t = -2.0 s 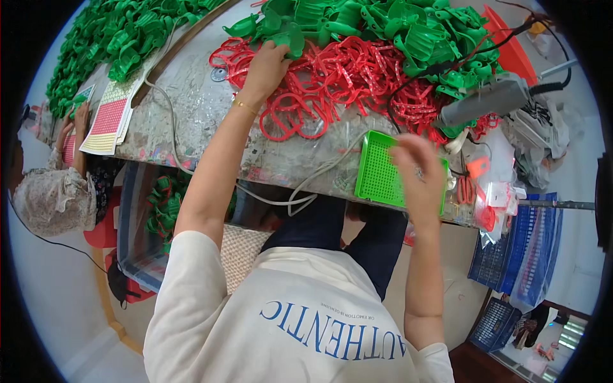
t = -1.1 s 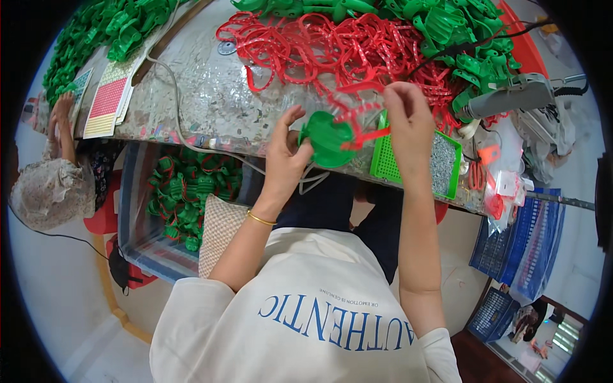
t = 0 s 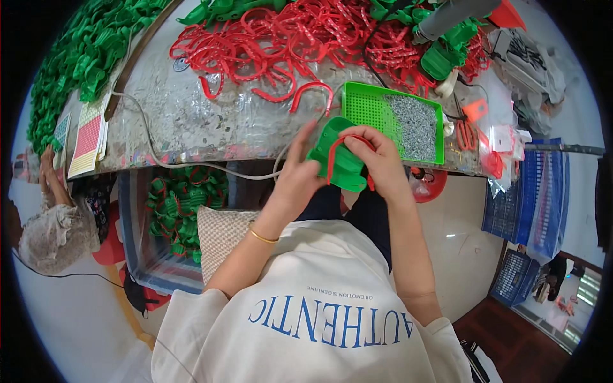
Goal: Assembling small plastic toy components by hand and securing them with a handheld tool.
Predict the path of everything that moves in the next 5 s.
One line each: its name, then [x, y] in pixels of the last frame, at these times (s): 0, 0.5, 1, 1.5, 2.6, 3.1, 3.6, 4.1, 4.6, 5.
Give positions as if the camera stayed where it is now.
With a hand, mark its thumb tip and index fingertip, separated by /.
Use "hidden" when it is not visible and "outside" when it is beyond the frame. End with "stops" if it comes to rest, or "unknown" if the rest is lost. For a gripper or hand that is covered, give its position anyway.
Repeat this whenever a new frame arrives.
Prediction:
green plastic toy jaw shell: [339, 155] [376, 171] [377, 184] [357, 174] [358, 174] [355, 174] [349, 172] [342, 173] [330, 170] [337, 166]
red U-shaped toy teeth strip: [345, 148] [387, 156] [390, 158] [370, 154] [352, 172] [349, 171] [341, 169] [332, 171] [321, 168] [331, 163]
green perforated tray of screws: [393, 123] [393, 123] [393, 123] [393, 123] [393, 123] [393, 123] [393, 123] [387, 121] [376, 116] [370, 117]
left hand: [314, 149]/[316, 127] [350, 145]/[379, 149] [365, 160]/[383, 160] [343, 160]/[354, 141] [332, 154]/[368, 159] [333, 153]/[369, 160] [323, 151]/[363, 155] [317, 153]/[357, 158] [301, 150]/[344, 153] [312, 146]/[354, 152]
right hand: [347, 140]/[341, 136] [390, 143]/[387, 134] [383, 151]/[381, 143] [384, 170]/[388, 161] [402, 150]/[397, 147] [412, 119]/[409, 113] [402, 153]/[403, 140] [396, 158]/[392, 150] [383, 155]/[377, 145] [377, 159]/[372, 148]

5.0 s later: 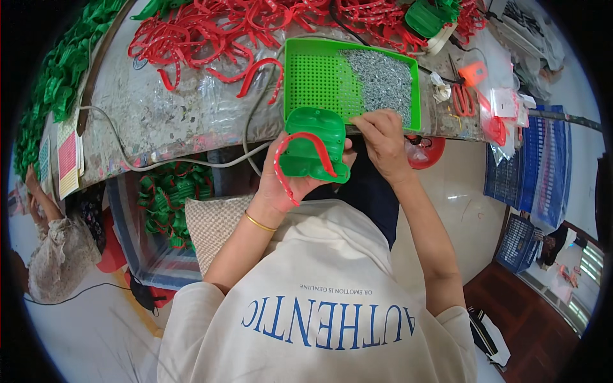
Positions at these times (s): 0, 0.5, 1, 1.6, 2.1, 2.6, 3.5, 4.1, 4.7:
green plastic toy jaw shell: [315, 145] [323, 149] [335, 149] [339, 147] [341, 150] [343, 153] [329, 166] [344, 157] [346, 158]
red U-shaped toy teeth strip: [302, 146] [311, 150] [325, 153] [347, 126] [349, 133] [348, 132] [330, 141] [346, 131] [345, 133]
gray electric screwdriver: hidden hidden hidden hidden hidden hidden outside [509, 47] [484, 34]
left hand: [284, 125]/[334, 126] [293, 129]/[340, 130] [308, 133]/[343, 135] [324, 156]/[330, 109] [336, 167]/[331, 109] [351, 171]/[336, 113] [298, 159]/[334, 122] [318, 141]/[362, 136] [321, 145]/[358, 133]
right hand: [365, 131]/[357, 119] [367, 123]/[357, 111] [355, 151]/[357, 140] [366, 126]/[363, 121] [365, 132]/[364, 127] [365, 133]/[367, 130] outside [510, 103]/[468, 57] [475, 21]/outside

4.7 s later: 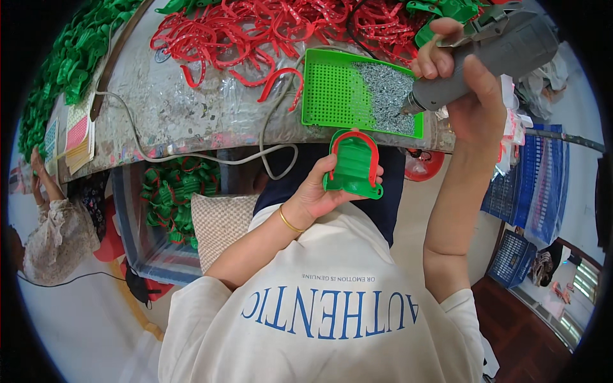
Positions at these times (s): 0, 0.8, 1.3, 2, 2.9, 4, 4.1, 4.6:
green plastic toy jaw shell: [353, 166] [350, 166] [348, 165] [346, 166] [348, 171] [340, 168] stops
red U-shaped toy teeth strip: [354, 143] [352, 145] [349, 144] [346, 145] [349, 149] [342, 146] stops
gray electric screwdriver: [484, 65] [418, 79] [411, 81] [431, 93] [433, 118] [417, 87] stops
left hand: [333, 152]/[365, 144] [330, 152]/[366, 154] [327, 152]/[364, 154] [325, 153]/[363, 154] [328, 160]/[359, 144] [318, 155]/[358, 156] stops
right hand: [475, 59]/[435, 21] [377, 74]/[383, 63] [372, 75]/[377, 66] [390, 77]/[396, 66] [383, 103]/[389, 92] [376, 82]/[384, 73] stops

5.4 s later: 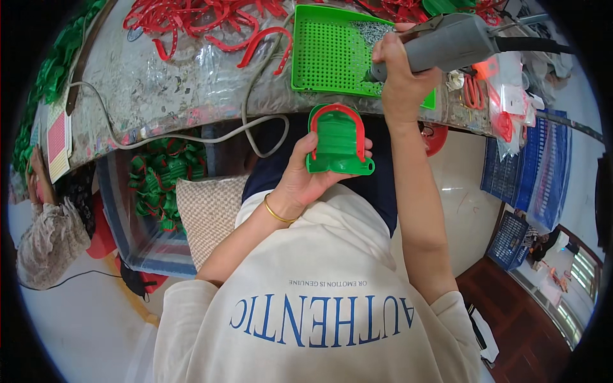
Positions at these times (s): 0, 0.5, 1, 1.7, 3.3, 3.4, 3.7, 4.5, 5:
green plastic toy jaw shell: [337, 140] hidden hidden [335, 138] [345, 138] [345, 138] [327, 123] [322, 123] [319, 123]
red U-shaped toy teeth strip: [337, 115] hidden hidden [335, 114] [345, 105] [345, 105] [325, 93] [320, 93] [317, 93]
gray electric screwdriver: [436, 48] [433, 50] [448, 54] [433, 45] [494, 142] [497, 139] [531, 136] [436, 67] [436, 66]
right hand: [386, 37]/[396, 27] [382, 40]/[390, 30] [397, 34]/[406, 24] [383, 33]/[392, 25] [440, 128]/[450, 91] [440, 128]/[449, 87] [513, 114]/[514, 54] [385, 46]/[397, 38] [384, 47]/[396, 38]

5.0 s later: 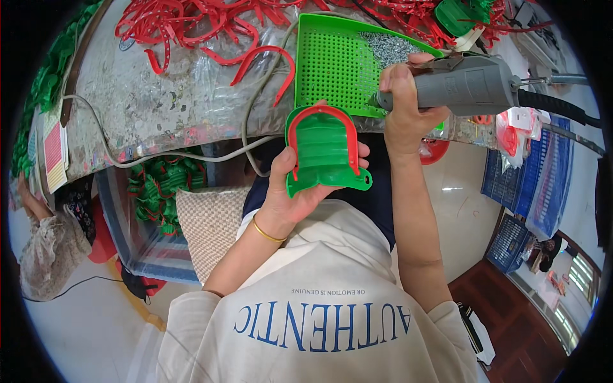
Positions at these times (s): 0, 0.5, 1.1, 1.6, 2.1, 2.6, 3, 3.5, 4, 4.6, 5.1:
green plastic toy jaw shell: [324, 151] [327, 149] [337, 163] [335, 160] [331, 162] [322, 159] [257, 182] [155, 194] hidden hidden hidden
red U-shaped toy teeth strip: [322, 119] [325, 118] [331, 130] [329, 128] [324, 130] [321, 126] [254, 154] [149, 189] hidden hidden hidden
gray electric screwdriver: [448, 86] [491, 106] [462, 169] [447, 177] [431, 180] [486, 199] [542, 45] hidden hidden hidden hidden
red U-shaped toy teeth strip: [267, 59] [267, 59] [267, 59] [267, 59] [267, 59] [267, 59] [267, 59] [267, 61] [328, 51] [349, 158] [371, 196]
green plastic toy jaw shell: hidden hidden hidden hidden hidden hidden hidden outside outside hidden [367, 241]
left hand: [285, 142]/[340, 114] [291, 139]/[333, 108] [307, 147]/[353, 126] [306, 143]/[351, 128] [302, 148]/[346, 135] [287, 141]/[339, 134] [217, 176]/[270, 145] [153, 203]/[165, 197] outside outside [316, 248]/[330, 245]
right hand: [396, 68]/[409, 58] [443, 71]/[456, 50] [372, 139]/[385, 84] [364, 145]/[381, 90] [359, 160]/[375, 107] [424, 165]/[444, 107] unknown

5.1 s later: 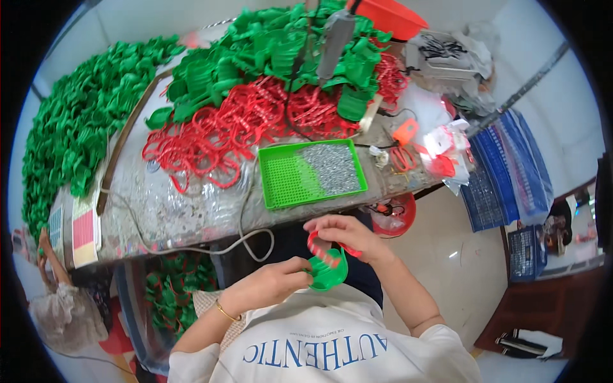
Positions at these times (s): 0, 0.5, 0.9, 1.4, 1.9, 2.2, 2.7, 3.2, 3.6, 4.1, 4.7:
gray electric screwdriver: [334, 43] [334, 43] [334, 43] [334, 43] [334, 43] hidden hidden hidden hidden hidden [326, 87]
red U-shaped toy teeth strip: [327, 245] [346, 268] [322, 260] [326, 247] [342, 236] [338, 231] [335, 224] [329, 227] [328, 227] [320, 227] [313, 224]
green plastic toy jaw shell: [328, 269] [348, 278] [327, 260] [329, 254] [344, 241] [334, 238] [329, 237] [328, 240] [327, 241] [322, 245] [315, 241]
left hand: [299, 290]/[307, 284] [313, 283]/[330, 282] [298, 239]/[323, 237] [311, 238]/[327, 231] [324, 233]/[338, 224] [314, 238]/[328, 213] [318, 240]/[317, 209] [326, 246]/[317, 211] [335, 252]/[320, 213] [311, 244]/[320, 216] [300, 239]/[317, 214]
right hand: [322, 231]/[316, 233] [338, 257]/[335, 260] [329, 250]/[328, 249] [329, 234]/[331, 232] [358, 232]/[359, 225] [359, 224]/[359, 218] [345, 222]/[344, 219] [343, 227]/[343, 223] [344, 229]/[344, 226] [339, 239]/[342, 230] [327, 73]/[337, 50]

